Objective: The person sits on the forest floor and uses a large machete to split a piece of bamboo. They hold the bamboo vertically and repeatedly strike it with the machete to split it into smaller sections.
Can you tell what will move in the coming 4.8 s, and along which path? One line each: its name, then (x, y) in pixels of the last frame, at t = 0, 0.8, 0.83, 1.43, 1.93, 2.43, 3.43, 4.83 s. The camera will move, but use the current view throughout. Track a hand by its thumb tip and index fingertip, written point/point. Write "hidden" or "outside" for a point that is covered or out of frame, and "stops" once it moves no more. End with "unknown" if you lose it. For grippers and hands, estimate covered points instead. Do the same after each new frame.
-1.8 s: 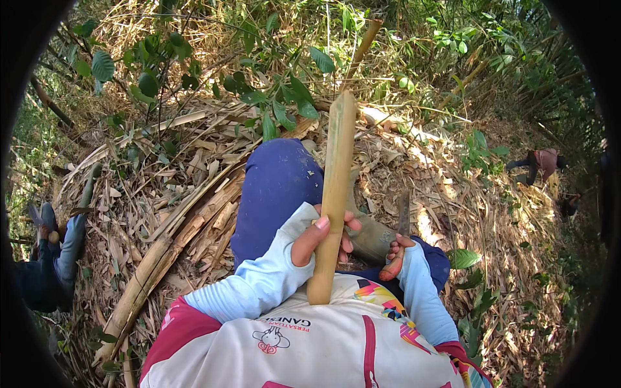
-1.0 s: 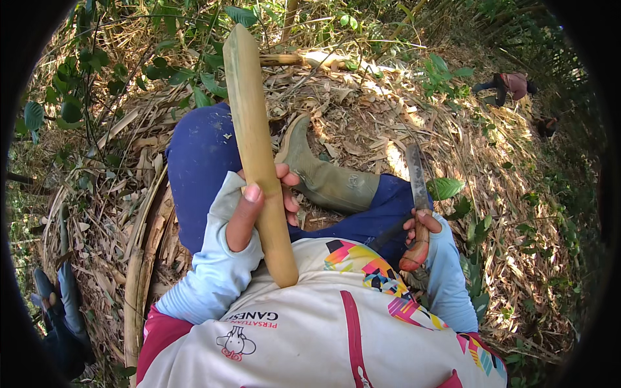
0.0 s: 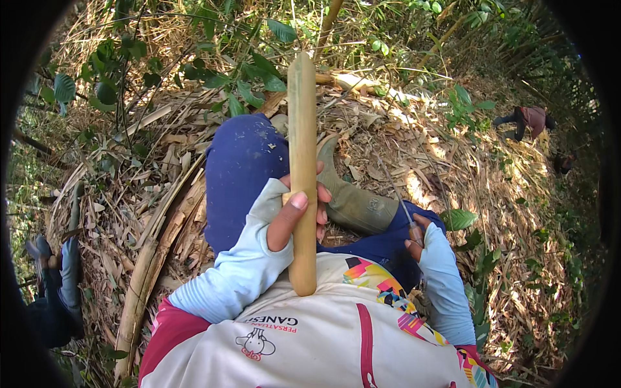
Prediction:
pointed bamboo piece: (303, 175) (310, 172) (310, 172) (308, 159) (307, 160) (308, 160) (315, 157) (311, 160)
large steel machete: (408, 215) (458, 122) (455, 118) (270, 159) (263, 217) (266, 208) (262, 192) (268, 200)
left hand: (305, 189)/(316, 166) (316, 196)/(330, 174) (315, 197)/(330, 175) (326, 204)/(328, 181) (331, 213)/(332, 201) (330, 207)/(330, 205) (336, 213)/(329, 200) (334, 213)/(323, 212)
right hand: (409, 244)/(418, 215) (416, 188)/(427, 179) (417, 184)/(429, 175) (366, 167)/(361, 145) (349, 183)/(349, 170) (352, 175)/(354, 162) (353, 164)/(357, 154) (355, 165)/(359, 157)

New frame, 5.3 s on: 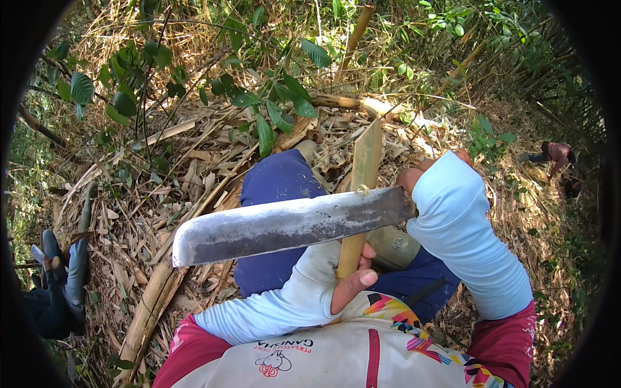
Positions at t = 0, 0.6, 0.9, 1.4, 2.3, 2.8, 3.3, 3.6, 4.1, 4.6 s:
large steel machete: (310, 221) (377, 38) (430, 105) (327, 234) (328, 245) (342, 166) (338, 248) (342, 245) (347, 240) (349, 228)
left hand: (374, 276)/(363, 251) (368, 267)/(366, 253) (362, 264)/(366, 256) (384, 280)/(380, 260) (384, 289)/(374, 263) (384, 290)/(375, 261) (380, 291)/(372, 274) (381, 290)/(374, 262) stops
right hand: (409, 193)/(409, 186) (430, 123)/(434, 110) (409, 193)/(420, 189) (414, 250)/(416, 219) (417, 235)/(416, 221) (432, 201)/(432, 180) (424, 246)/(425, 225) (424, 235)/(427, 221) (427, 218)/(431, 209) (433, 212)/(436, 197)

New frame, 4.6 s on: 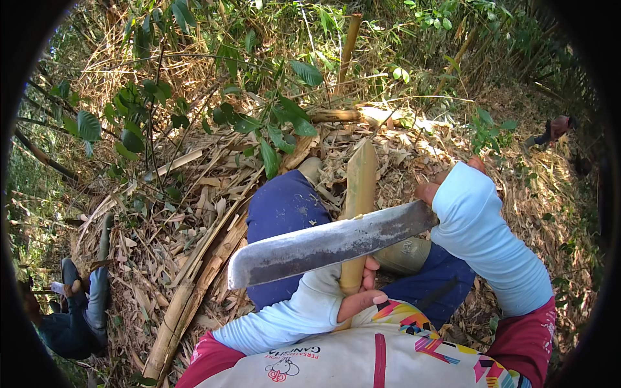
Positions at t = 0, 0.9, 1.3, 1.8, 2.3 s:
large steel machete: (347, 240) (342, 222) (344, 220) (351, 175) (403, 92)
right hand: (428, 215)/(429, 200) (431, 210)/(432, 191) (433, 197)/(433, 186) (448, 170)/(440, 149) (431, 183)/(437, 165)

